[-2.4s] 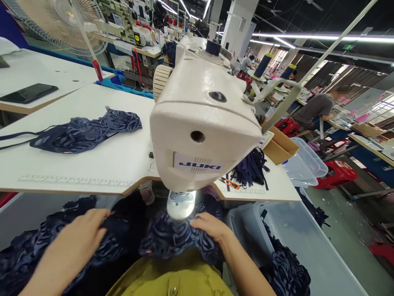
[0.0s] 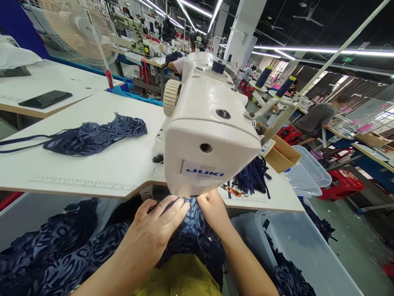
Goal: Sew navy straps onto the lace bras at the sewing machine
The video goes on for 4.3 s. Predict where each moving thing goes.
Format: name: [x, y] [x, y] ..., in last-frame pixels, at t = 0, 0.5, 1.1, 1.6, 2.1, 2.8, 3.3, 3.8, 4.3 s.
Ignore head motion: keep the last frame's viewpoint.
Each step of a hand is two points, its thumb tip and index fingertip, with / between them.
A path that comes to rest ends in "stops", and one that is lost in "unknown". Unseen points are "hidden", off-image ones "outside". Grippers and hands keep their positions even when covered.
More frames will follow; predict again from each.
left hand: [168, 220]/[190, 208] [166, 216]/[188, 204] [165, 216]/[189, 205] [166, 215]/[186, 204] [180, 215]/[190, 204] [177, 229]/[194, 212] [179, 225]/[193, 210] [179, 224]/[192, 210] [173, 223]/[187, 209]

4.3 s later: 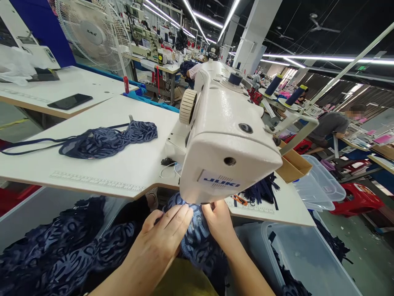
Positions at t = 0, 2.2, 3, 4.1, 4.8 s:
navy lace bra: [198, 237] [189, 238] [186, 243] stops
navy strap: hidden [267, 194] [220, 197] [215, 196] [211, 200]
left hand: [181, 228]/[195, 215] [184, 219]/[184, 211] [186, 233]/[196, 224] [188, 238]/[196, 220] [184, 228]/[193, 220]
right hand: [207, 202]/[204, 202] [267, 187]/[266, 193] [211, 200]/[211, 194] [204, 204]/[206, 201] [203, 205]/[204, 198]

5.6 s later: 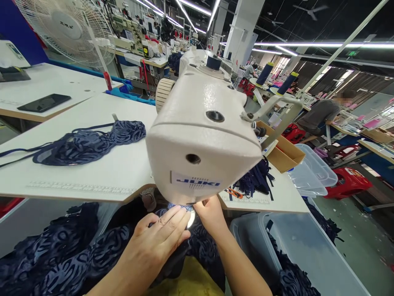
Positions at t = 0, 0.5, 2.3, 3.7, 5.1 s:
left hand: [187, 230]/[193, 216] [188, 223]/[194, 211] [190, 224]/[191, 208] [189, 225]/[192, 209] [190, 227]/[196, 211]
right hand: [193, 196]/[197, 197] [195, 192]/[189, 190] [191, 189]/[183, 177] [192, 188]/[186, 177] [192, 187]/[187, 178]

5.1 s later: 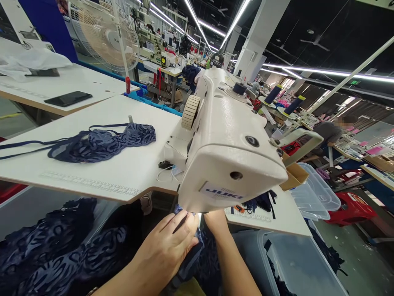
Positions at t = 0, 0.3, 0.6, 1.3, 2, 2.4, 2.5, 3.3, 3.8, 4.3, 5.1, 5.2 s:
navy lace bra: [198, 255] [190, 257] [188, 252] [187, 283] [169, 291] [172, 249] [172, 249] [176, 235] [188, 244] [192, 242] [197, 238] [197, 238]
navy strap: hidden [217, 218] [215, 275] [197, 237] [179, 237] hidden hidden hidden hidden hidden hidden hidden
left hand: [196, 236]/[203, 219] [190, 235]/[193, 217] [175, 237]/[187, 236] [186, 259]/[185, 266] [169, 259]/[162, 277] [138, 225]/[145, 231] [144, 221]/[147, 213] [182, 264]/[197, 236] [199, 259]/[200, 224] [200, 251]/[199, 220] [197, 249]/[195, 219] [197, 248]/[196, 219]
right hand: [199, 195]/[195, 185] [213, 227]/[204, 232] [190, 286]/[182, 293] [204, 254]/[197, 245] [187, 271]/[183, 267] [191, 231]/[187, 234] [194, 220]/[191, 228] [196, 220]/[194, 217] [204, 211]/[205, 211] [204, 210]/[205, 210] [232, 223]/[235, 230] [234, 226]/[240, 235]

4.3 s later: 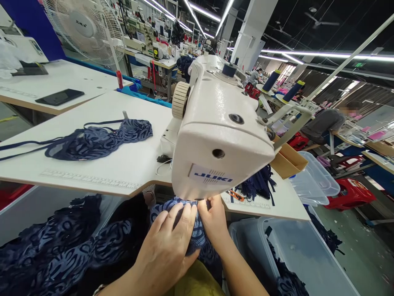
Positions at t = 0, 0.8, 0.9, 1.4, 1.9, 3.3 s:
navy lace bra: [191, 229] [196, 225] [197, 225] [196, 224] [188, 217] [186, 223]
left hand: [199, 236]/[197, 208] [197, 235]/[193, 208] [196, 234]/[195, 208] [178, 231]/[188, 211] [170, 225]/[191, 213] [175, 227]/[191, 212]
right hand: [202, 199]/[203, 199] [230, 210]/[234, 216] [233, 213]/[238, 221] [234, 207]/[232, 201] [204, 205]/[198, 199] [200, 199]/[194, 206]

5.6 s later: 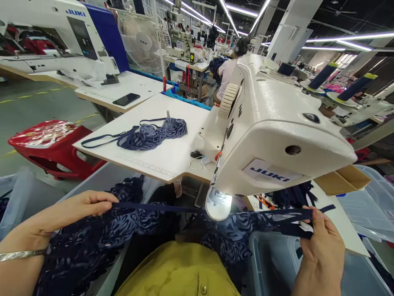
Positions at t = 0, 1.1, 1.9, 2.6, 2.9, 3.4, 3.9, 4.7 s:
navy lace bra: [237, 229] [213, 232] [224, 238] [212, 235] [215, 236] [218, 239] [220, 236] [221, 229]
navy strap: [157, 207] [213, 212] [226, 215] [214, 222] [214, 222] [222, 224] [233, 230] [240, 239]
left hand: [116, 201]/[114, 203] [209, 217]/[211, 220] [217, 230]/[221, 216] [206, 220]/[210, 219] [212, 234]/[215, 224] [215, 236]/[216, 243] [217, 236]/[218, 239] [216, 236]/[217, 238]
right hand: [313, 209]/[313, 209] [220, 218]/[215, 214] [235, 217]/[228, 216] [219, 232]/[215, 236] [219, 222]/[215, 229] [218, 229]/[212, 225] [223, 228]/[220, 227] [225, 233]/[224, 235]

